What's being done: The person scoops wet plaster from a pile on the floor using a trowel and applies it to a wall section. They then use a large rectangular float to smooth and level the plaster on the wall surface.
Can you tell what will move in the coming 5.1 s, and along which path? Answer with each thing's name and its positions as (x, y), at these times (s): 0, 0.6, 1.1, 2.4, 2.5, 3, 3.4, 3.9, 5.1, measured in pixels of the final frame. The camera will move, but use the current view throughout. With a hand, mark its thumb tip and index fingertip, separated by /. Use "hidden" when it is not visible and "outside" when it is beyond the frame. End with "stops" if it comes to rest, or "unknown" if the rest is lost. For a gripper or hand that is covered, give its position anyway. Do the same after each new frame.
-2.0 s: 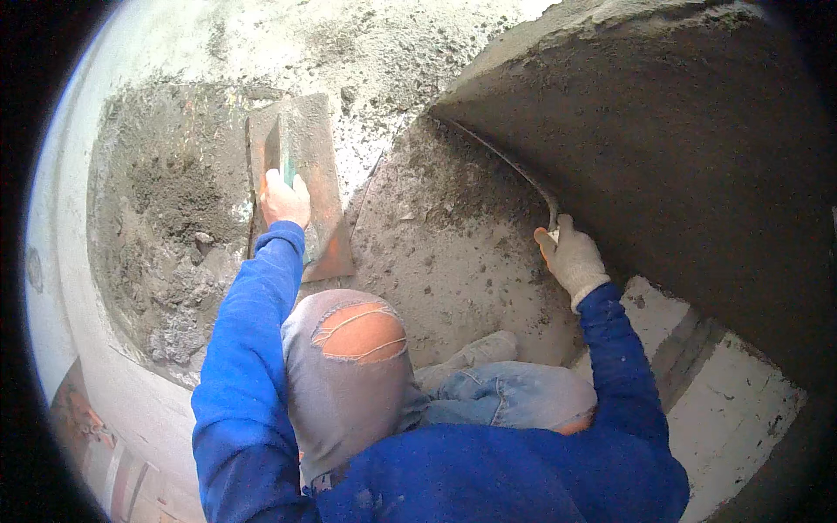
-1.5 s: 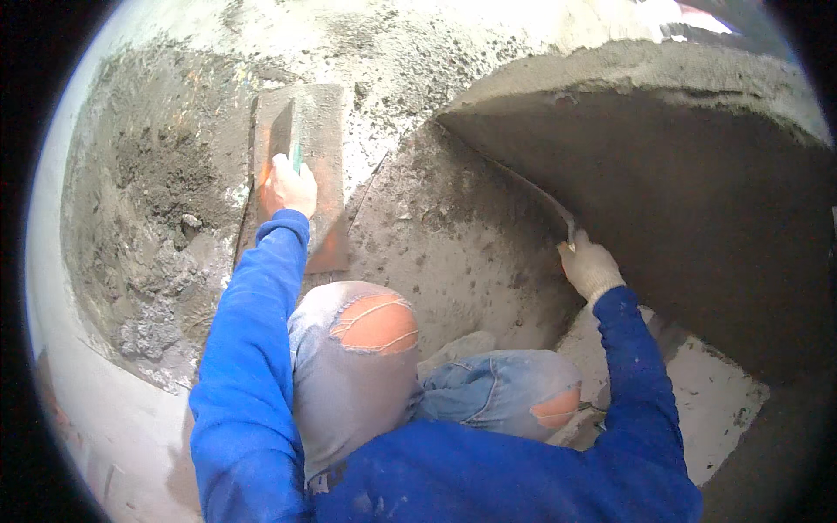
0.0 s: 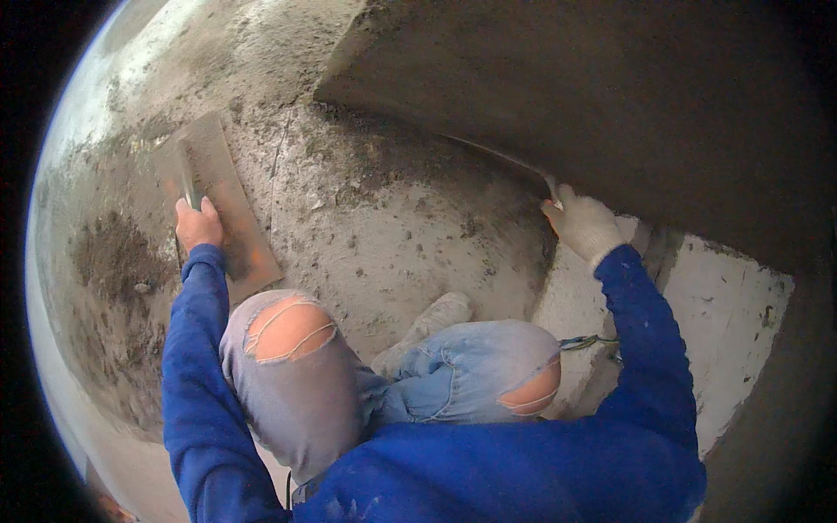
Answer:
pointed steel trowel: (513, 160) (557, 180) (582, 205) (602, 216) (608, 219) (603, 214) (603, 212) (593, 214) (604, 213)
rectangular float with green handle: (216, 207) (215, 207) (212, 210) (211, 205) (210, 207) (210, 203) (211, 204) (214, 204) (198, 205)
right hand: (553, 207)/(568, 197) (586, 218)/(595, 205) (601, 234)/(610, 221) (607, 238)/(617, 230) (614, 244)/(623, 235) stops

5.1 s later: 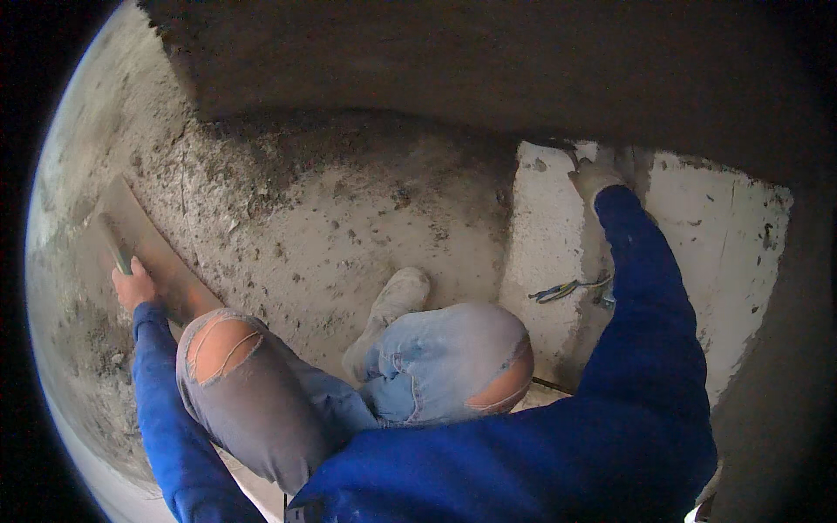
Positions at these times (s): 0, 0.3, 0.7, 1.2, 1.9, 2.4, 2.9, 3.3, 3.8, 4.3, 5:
pointed steel trowel: (556, 144) (550, 145) (550, 148) (551, 147) (535, 136) (515, 187) (417, 206) (436, 192) (407, 201) (382, 174) (381, 153)
left hand: (132, 257)/(121, 266) (128, 259)/(115, 271) (128, 257)/(116, 267) (132, 256)/(120, 267) (134, 256)/(123, 267) (130, 259)/(118, 270) (122, 266)/(106, 275) (123, 264)/(108, 271) (128, 264)/(113, 269) (128, 264)/(111, 268) (131, 256)/(129, 267)
right hand: (572, 174)/(585, 167) (562, 174)/(574, 168) (563, 178)/(575, 172) (562, 179)/(572, 176) (549, 170)/(565, 169) (504, 221)/(500, 229) (420, 266)/(422, 273) (416, 248)/(411, 260) (417, 270)/(419, 262) (414, 192)/(424, 185) (422, 169)/(436, 164)

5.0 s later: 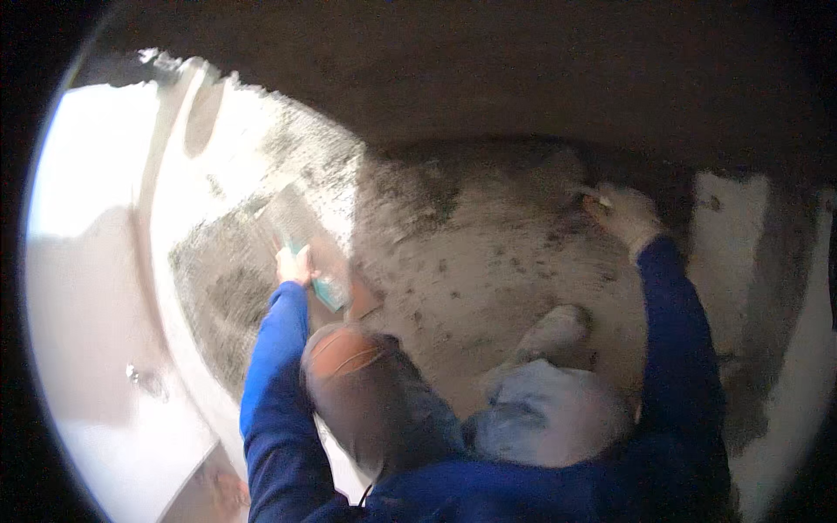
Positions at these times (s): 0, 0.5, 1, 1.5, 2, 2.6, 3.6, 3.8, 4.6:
pointed steel trowel: (549, 183) (324, 244) (434, 210) (486, 213) (479, 178) (357, 207) (552, 191) (557, 165) (533, 144)
rectangular float with green handle: (314, 256) (373, 273) (358, 262) (353, 267) (352, 266) (356, 277) (355, 264) stops
left hand: (304, 244)/(301, 252) (369, 271)/(352, 262) (358, 266)/(343, 266) (352, 270)/(332, 269) (351, 269)/(334, 268) (351, 277)/(330, 261) (354, 270)/(336, 267) stops
right hand: (590, 203)/(606, 198) (393, 245)/(410, 232) (496, 239)/(511, 230) (535, 238)/(545, 232) (520, 206)/(535, 199) (408, 234)/(404, 220) (604, 231)/(616, 217) (607, 199)/(625, 195) (577, 180)/(603, 180)

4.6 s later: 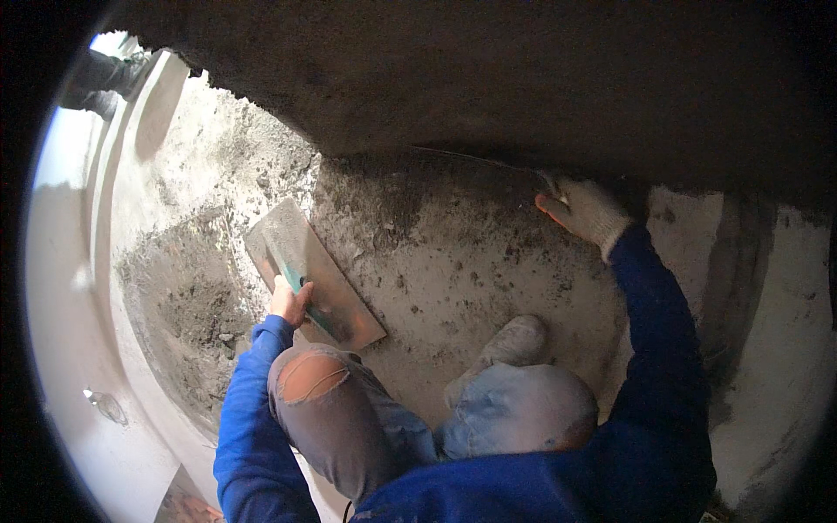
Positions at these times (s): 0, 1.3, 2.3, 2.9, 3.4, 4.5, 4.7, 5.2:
pointed steel trowel: (497, 161) (526, 170) (531, 171) (503, 168) (498, 163) (555, 161) (536, 165) (551, 162)
right hand: (539, 199)/(563, 197) (564, 201)/(575, 198) (568, 204)/(577, 195) (551, 206)/(565, 200) (539, 198)/(557, 191) (599, 210)/(612, 202) (576, 202)/(588, 194) (594, 208)/(611, 205)

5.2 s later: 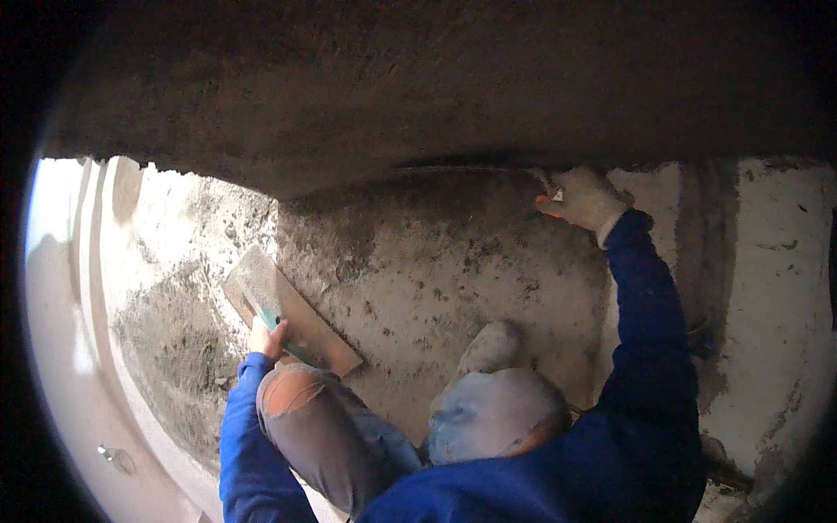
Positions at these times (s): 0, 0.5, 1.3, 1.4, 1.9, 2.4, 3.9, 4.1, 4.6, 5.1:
pointed steel trowel: (490, 169) (493, 170) (478, 175) (462, 178) (435, 184) (445, 204) (519, 240) (540, 253) (462, 243) (456, 287)
right hand: (541, 205)/(560, 198) (533, 199)/(550, 192) (516, 201)/(534, 196) (506, 203)/(524, 197) (482, 213)/(500, 205) (488, 229)/(503, 220) (540, 291)/(547, 287) (537, 311)/(524, 316) (486, 303)/(484, 306) (505, 291)/(511, 276)

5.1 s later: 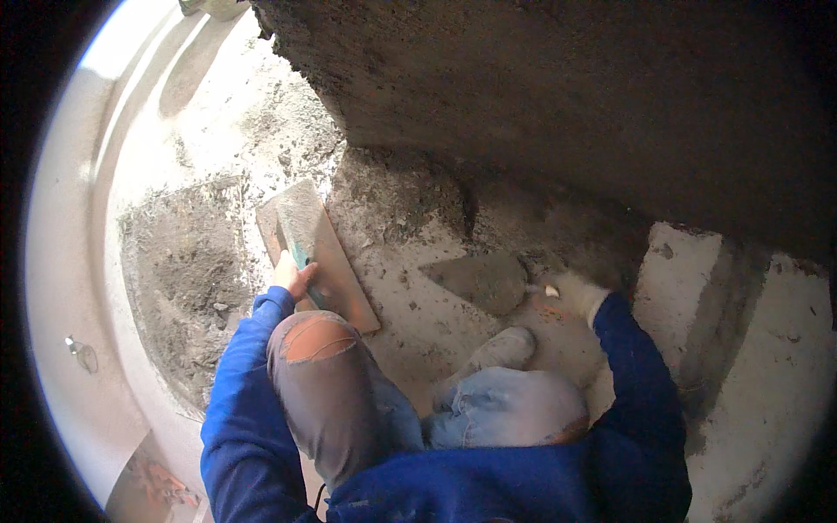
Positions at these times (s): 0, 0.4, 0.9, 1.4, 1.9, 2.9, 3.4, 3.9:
pointed steel trowel: (490, 282) (475, 201) (479, 198) (254, 247) (460, 240) stops
rectangular float with green handle: (313, 261) (314, 261) (316, 258) (350, 264) (349, 286) (340, 290) stops
left hand: (313, 266)/(292, 258) (313, 266)/(291, 256) (317, 261)/(298, 254) (372, 288)/(346, 283) (357, 294)/(342, 297) (334, 290)/(311, 302) (335, 292)/(319, 303) (339, 298)/(317, 310)
right hand: (536, 301)/(544, 288) (510, 226)/(524, 229) (509, 230)/(521, 220) (331, 243)/(349, 223) (497, 283)/(509, 268) (474, 291)/(484, 280) (472, 290)/(483, 278) (484, 292)/(492, 281)

